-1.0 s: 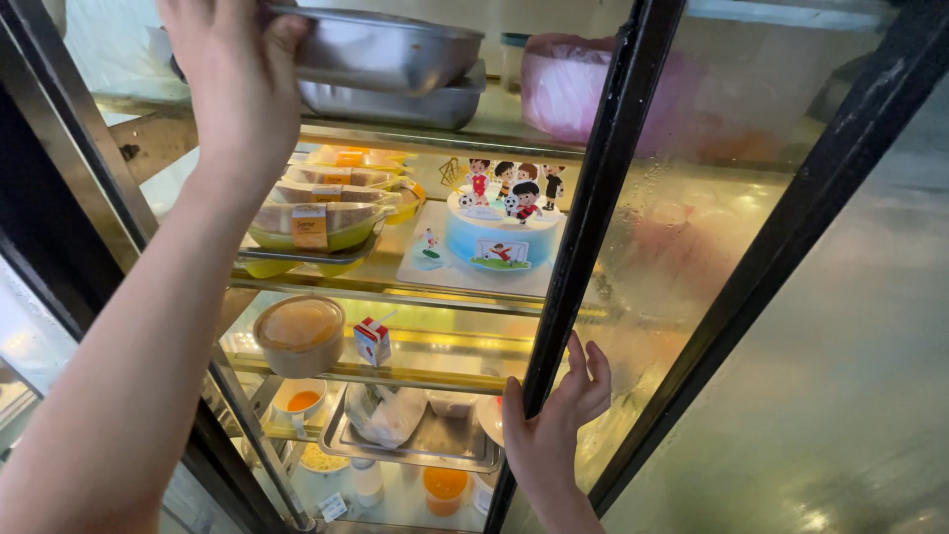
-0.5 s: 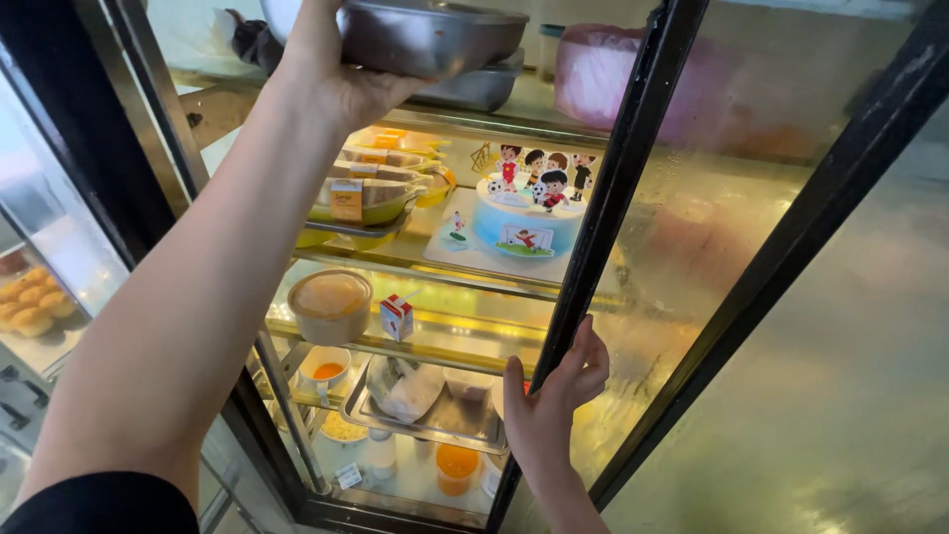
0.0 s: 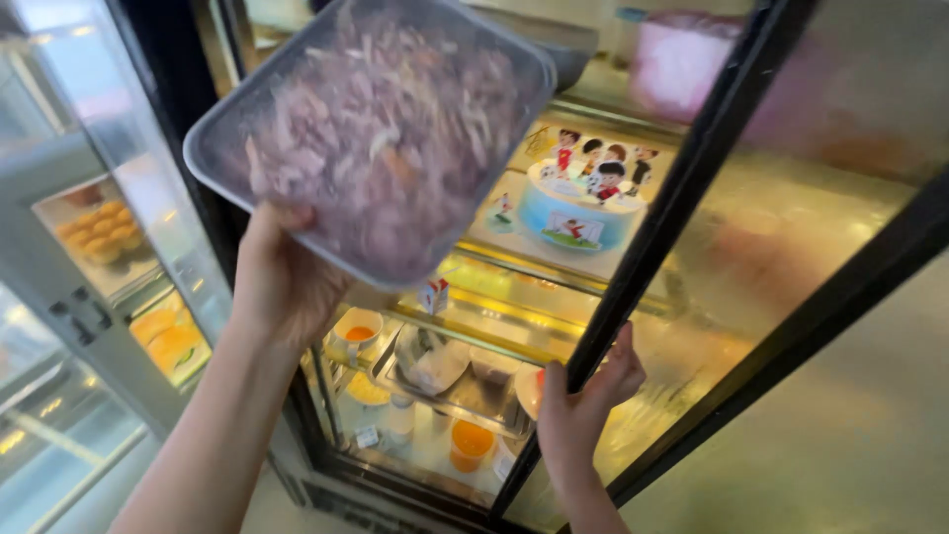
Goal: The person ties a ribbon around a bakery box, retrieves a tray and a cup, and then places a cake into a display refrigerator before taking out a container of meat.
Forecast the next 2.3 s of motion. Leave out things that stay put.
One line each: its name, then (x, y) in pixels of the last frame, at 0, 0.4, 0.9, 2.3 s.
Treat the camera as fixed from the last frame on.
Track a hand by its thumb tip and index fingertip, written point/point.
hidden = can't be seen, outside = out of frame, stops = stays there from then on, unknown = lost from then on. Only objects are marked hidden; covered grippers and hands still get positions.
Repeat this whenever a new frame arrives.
lidded metal container of shredded meat: (378, 133) (265, 379) (127, 507) outside
black-framed sliding glass fridge door: (749, 274) (703, 310) (608, 344) hidden
left hand: (307, 208)/(338, 156) (179, 495)/(192, 414) outside outside
right hand: (554, 364)/(625, 330) (562, 376)/(617, 329) (485, 373)/(528, 297) (168, 388)/(146, 366)

